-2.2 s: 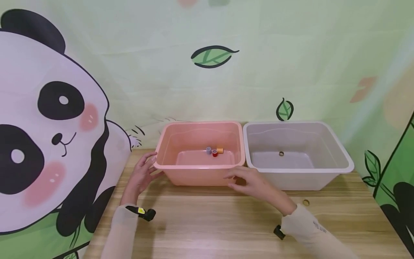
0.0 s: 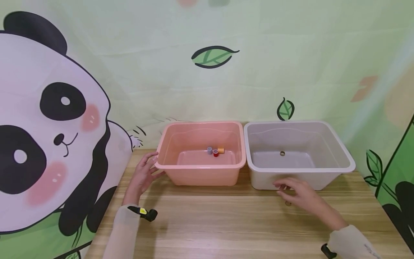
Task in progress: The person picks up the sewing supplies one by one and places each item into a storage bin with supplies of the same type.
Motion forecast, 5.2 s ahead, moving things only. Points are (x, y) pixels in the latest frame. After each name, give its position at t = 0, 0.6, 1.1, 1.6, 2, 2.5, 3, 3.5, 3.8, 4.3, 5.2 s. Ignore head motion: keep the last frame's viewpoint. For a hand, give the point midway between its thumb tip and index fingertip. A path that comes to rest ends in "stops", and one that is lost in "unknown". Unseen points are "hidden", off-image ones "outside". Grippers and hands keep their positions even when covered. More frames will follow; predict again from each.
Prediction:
right hand: (269, 184) (274, 187) (279, 190) (287, 193) (291, 194) (297, 196) stops

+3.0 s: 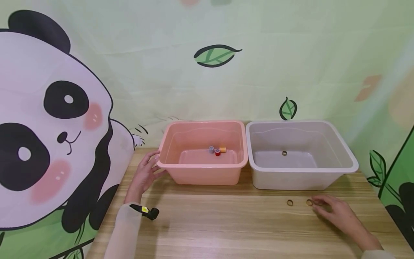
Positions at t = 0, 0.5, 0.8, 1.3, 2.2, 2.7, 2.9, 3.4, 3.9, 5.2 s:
gold ring thimble: (309, 202) (309, 202) (309, 202) (309, 203) (310, 202) (309, 199) (308, 198) (307, 197) (304, 194) (300, 191)
right hand: (301, 197) (300, 197) (299, 197) (298, 197) (299, 196) (298, 194) (298, 193) (296, 191) (295, 190) (291, 187)

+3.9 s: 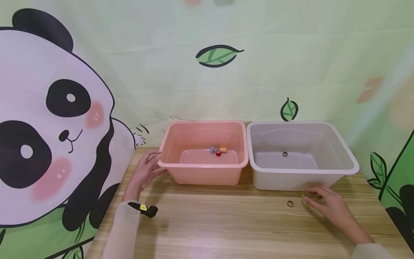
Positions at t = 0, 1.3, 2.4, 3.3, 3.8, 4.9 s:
gold ring thimble: (305, 195) (301, 192) (300, 189) (301, 186) (301, 183) (303, 175)
right hand: (295, 191) (292, 188) (291, 186) (292, 183) (291, 180) (292, 173)

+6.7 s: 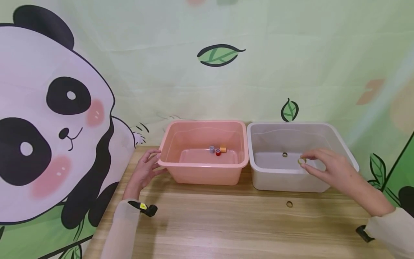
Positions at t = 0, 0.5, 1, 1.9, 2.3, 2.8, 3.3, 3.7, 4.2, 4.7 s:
gold ring thimble: (301, 161) (301, 158) (301, 154) (298, 151) (295, 149) (294, 146) (294, 143) (294, 139) (295, 134) (295, 130)
right hand: (292, 160) (292, 158) (292, 155) (289, 152) (286, 151) (285, 148) (285, 144) (285, 140) (286, 135) (286, 132)

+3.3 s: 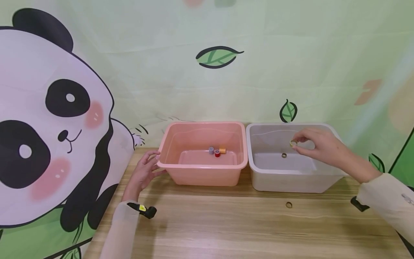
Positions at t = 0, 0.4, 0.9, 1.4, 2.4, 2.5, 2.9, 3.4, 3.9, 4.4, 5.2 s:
gold ring thimble: (293, 144) (293, 139) (294, 134) (293, 131) (293, 127) (293, 127) (294, 125) (297, 126) stops
right hand: (284, 145) (284, 140) (284, 136) (285, 133) (283, 129) (283, 129) (285, 127) (287, 126) stops

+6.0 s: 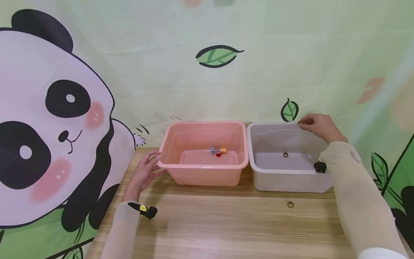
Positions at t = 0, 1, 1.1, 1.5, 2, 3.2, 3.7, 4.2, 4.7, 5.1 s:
gold ring thimble: (299, 125) (301, 126) (301, 126) (294, 155) hidden hidden hidden hidden hidden hidden
right hand: (289, 125) (290, 126) (290, 126) (291, 126) (291, 125) (288, 127) (286, 132) (281, 140) (281, 146) (281, 157)

